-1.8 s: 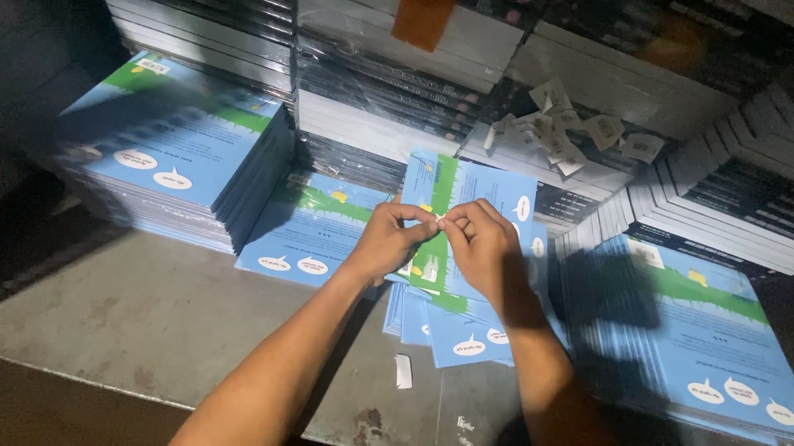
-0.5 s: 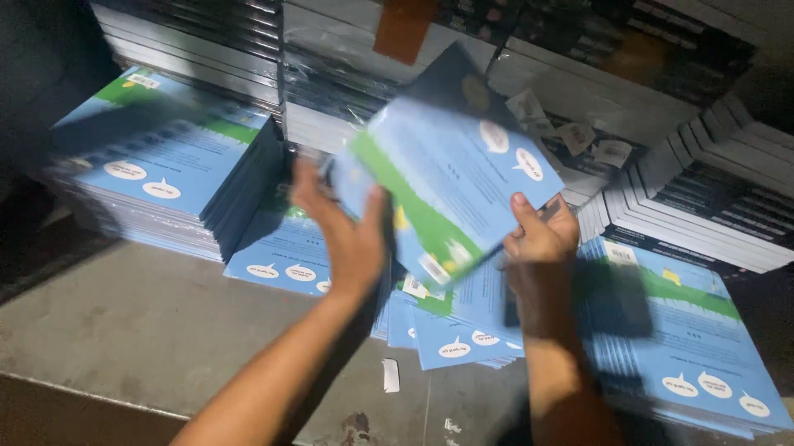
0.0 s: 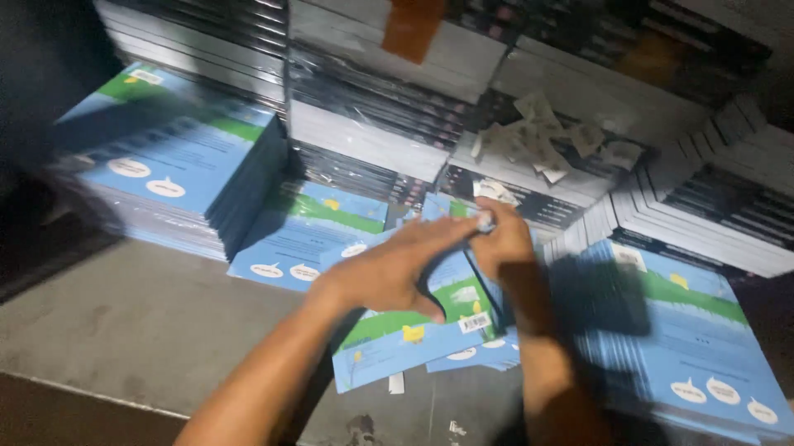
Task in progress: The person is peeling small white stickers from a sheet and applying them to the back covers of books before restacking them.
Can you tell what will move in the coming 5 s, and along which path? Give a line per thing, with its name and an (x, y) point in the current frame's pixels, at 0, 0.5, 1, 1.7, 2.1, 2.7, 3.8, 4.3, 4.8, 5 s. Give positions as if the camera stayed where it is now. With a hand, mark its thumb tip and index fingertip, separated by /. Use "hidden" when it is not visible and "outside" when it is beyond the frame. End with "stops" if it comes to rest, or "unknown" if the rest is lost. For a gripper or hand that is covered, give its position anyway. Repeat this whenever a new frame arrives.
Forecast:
blue book with green stripe: (409, 304) (395, 283) stops
small white sticker scrap: (485, 221) (454, 194) (439, 191) stops
left hand: (447, 331)/(480, 221) (455, 274)/(445, 192) (454, 268)/(432, 192) (452, 274)/(426, 191) (450, 276)/(427, 190) (452, 277)/(423, 191) (454, 280)/(423, 191) (453, 279)/(423, 192) (454, 278)/(424, 192) (447, 277)/(423, 193)
right hand: (470, 223)/(476, 201) (468, 233)/(456, 224) (464, 241)/(449, 234) (467, 244)/(451, 241) (460, 239)/(445, 236) (464, 244)/(451, 243) (464, 238)/(447, 237) (464, 245)/(454, 247) (453, 244)/(454, 244) (452, 247)/(456, 247)

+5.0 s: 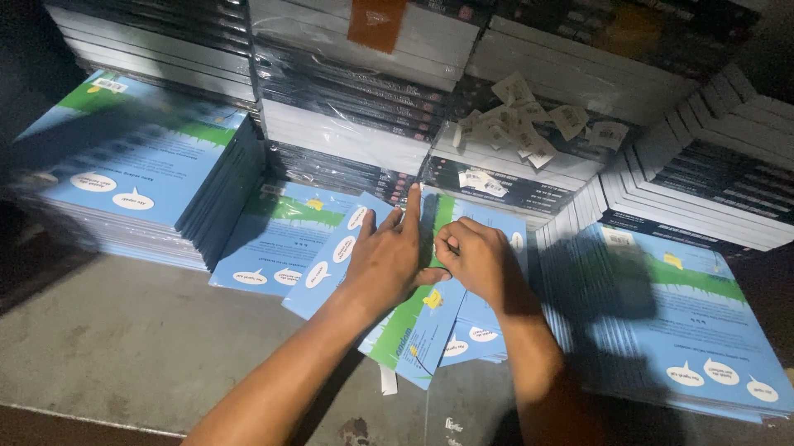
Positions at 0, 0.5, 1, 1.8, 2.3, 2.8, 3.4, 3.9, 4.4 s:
left hand: (438, 276)/(409, 190) (445, 277)/(408, 191) (448, 275)/(412, 191) (451, 274)/(414, 189) (435, 270)/(438, 202) (427, 242)/(426, 197) (432, 261)/(433, 200) (433, 261)/(436, 195) (431, 263)/(436, 193)
right hand: (443, 243)/(447, 243) (446, 241)/(446, 240) (452, 238)/(445, 237) (467, 214)/(462, 214) (457, 238)/(446, 228) (446, 241)/(436, 235) (463, 236)/(455, 235) (453, 241)/(444, 241) (446, 239)/(450, 247)

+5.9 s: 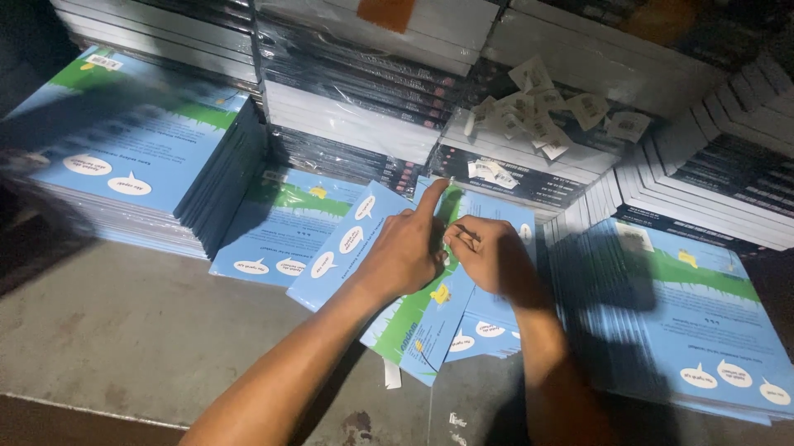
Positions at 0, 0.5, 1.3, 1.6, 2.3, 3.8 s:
blue book with green stripe: (388, 279) (391, 280) (391, 280) (391, 280) (390, 280) (294, 229)
left hand: (442, 256)/(446, 184) (449, 253)/(449, 196) (441, 231)/(440, 241) (436, 229)/(438, 240) (445, 266)/(444, 229) (451, 232)/(446, 238)
right hand: (447, 240)/(449, 241) (462, 229)/(454, 225) (460, 231)/(454, 227) (461, 250)/(452, 235) (460, 244)/(455, 244) (460, 230)/(446, 219)

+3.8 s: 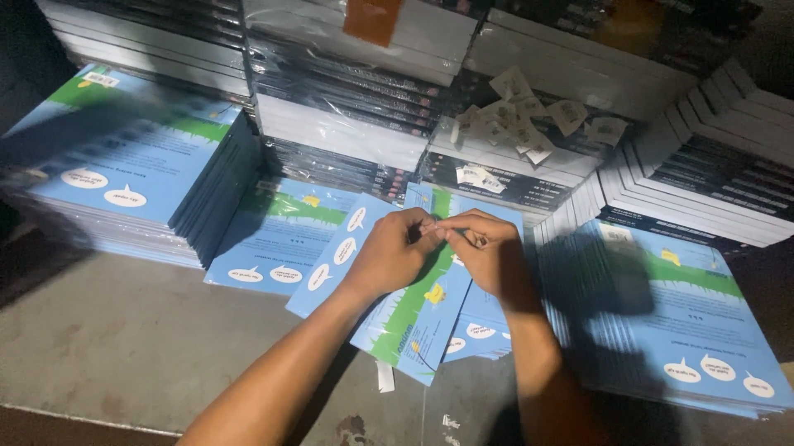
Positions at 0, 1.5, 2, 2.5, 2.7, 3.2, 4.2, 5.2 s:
blue book with green stripe: (383, 285) (383, 285) (383, 285) (383, 285) (383, 285) (383, 285) (284, 242) (317, 225)
small white sticker scrap: (434, 225) hidden (389, 193) (397, 197) (405, 195) (409, 191) hidden hidden
left hand: (439, 235)/(435, 242) (380, 178)/(379, 190) (385, 195)/(392, 199) (402, 194)/(409, 200) (406, 190)/(410, 197) (394, 173)/(412, 197) (364, 238)/(363, 232) (307, 203)/(298, 193)
right hand: (449, 234)/(435, 224) (381, 221)/(376, 205) (394, 201)/(386, 185) (409, 200)/(405, 200) (413, 194)/(411, 199) (413, 197)/(409, 187) (512, 134)/(527, 151) (370, 201)/(372, 199)

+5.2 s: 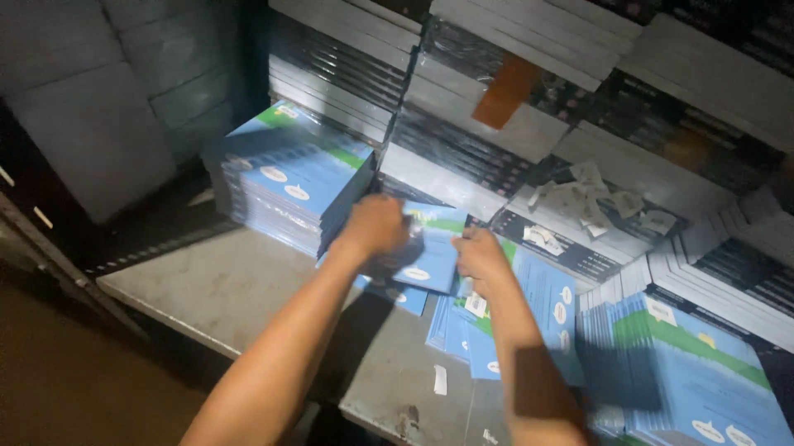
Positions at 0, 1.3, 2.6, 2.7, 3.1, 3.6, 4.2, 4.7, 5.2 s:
blue book with green stripe: (409, 245) (382, 248) stops
left hand: (405, 227)/(397, 219) (490, 281)/(497, 274) (504, 269)/(488, 274) (504, 268)/(482, 277) (496, 281)/(480, 278) stops
right hand: (450, 238)/(450, 238) (508, 296)/(494, 284) (505, 296)/(496, 292) stops

